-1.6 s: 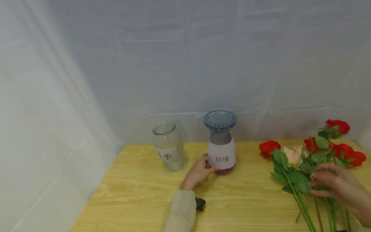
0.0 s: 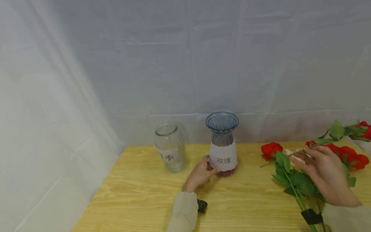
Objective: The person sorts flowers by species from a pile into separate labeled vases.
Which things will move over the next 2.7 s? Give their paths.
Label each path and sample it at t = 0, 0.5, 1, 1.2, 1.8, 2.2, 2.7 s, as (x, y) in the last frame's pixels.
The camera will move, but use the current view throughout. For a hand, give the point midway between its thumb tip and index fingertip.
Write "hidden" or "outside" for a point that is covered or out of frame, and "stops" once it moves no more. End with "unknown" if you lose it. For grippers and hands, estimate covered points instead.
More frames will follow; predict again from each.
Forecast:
red rosebud with dark leaves: (322, 142) (321, 136) (318, 130) (316, 128) (309, 125) (303, 120) hidden
right hand: (298, 147) (297, 141) (291, 134) (289, 132) (278, 122) (273, 116) unknown

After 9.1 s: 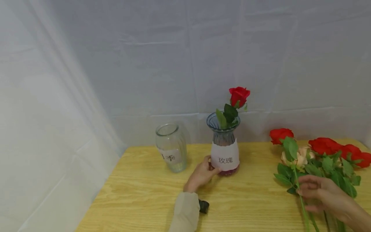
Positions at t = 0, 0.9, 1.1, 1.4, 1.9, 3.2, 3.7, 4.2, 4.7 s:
open red rose with light green stem: (294, 169) (310, 155) (313, 155) (321, 150) (322, 143) hidden (307, 120) (304, 113) (299, 103)
right hand: (286, 183) (294, 161) (296, 157) (300, 154) (300, 145) unknown

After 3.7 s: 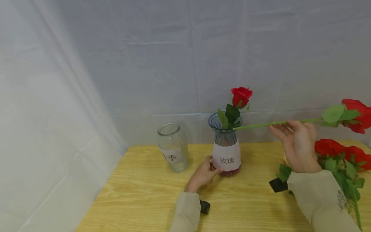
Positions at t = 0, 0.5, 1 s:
open red rose with light green stem: (310, 121) (307, 114) (302, 104)
right hand: (278, 120) (276, 112) (266, 110)

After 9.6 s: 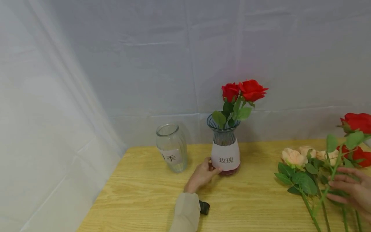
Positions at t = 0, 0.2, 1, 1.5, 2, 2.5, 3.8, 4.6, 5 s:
large red rose with leafy stem: hidden hidden (343, 147) (338, 142) (331, 136) (327, 130) (313, 123) (308, 120) (304, 116)

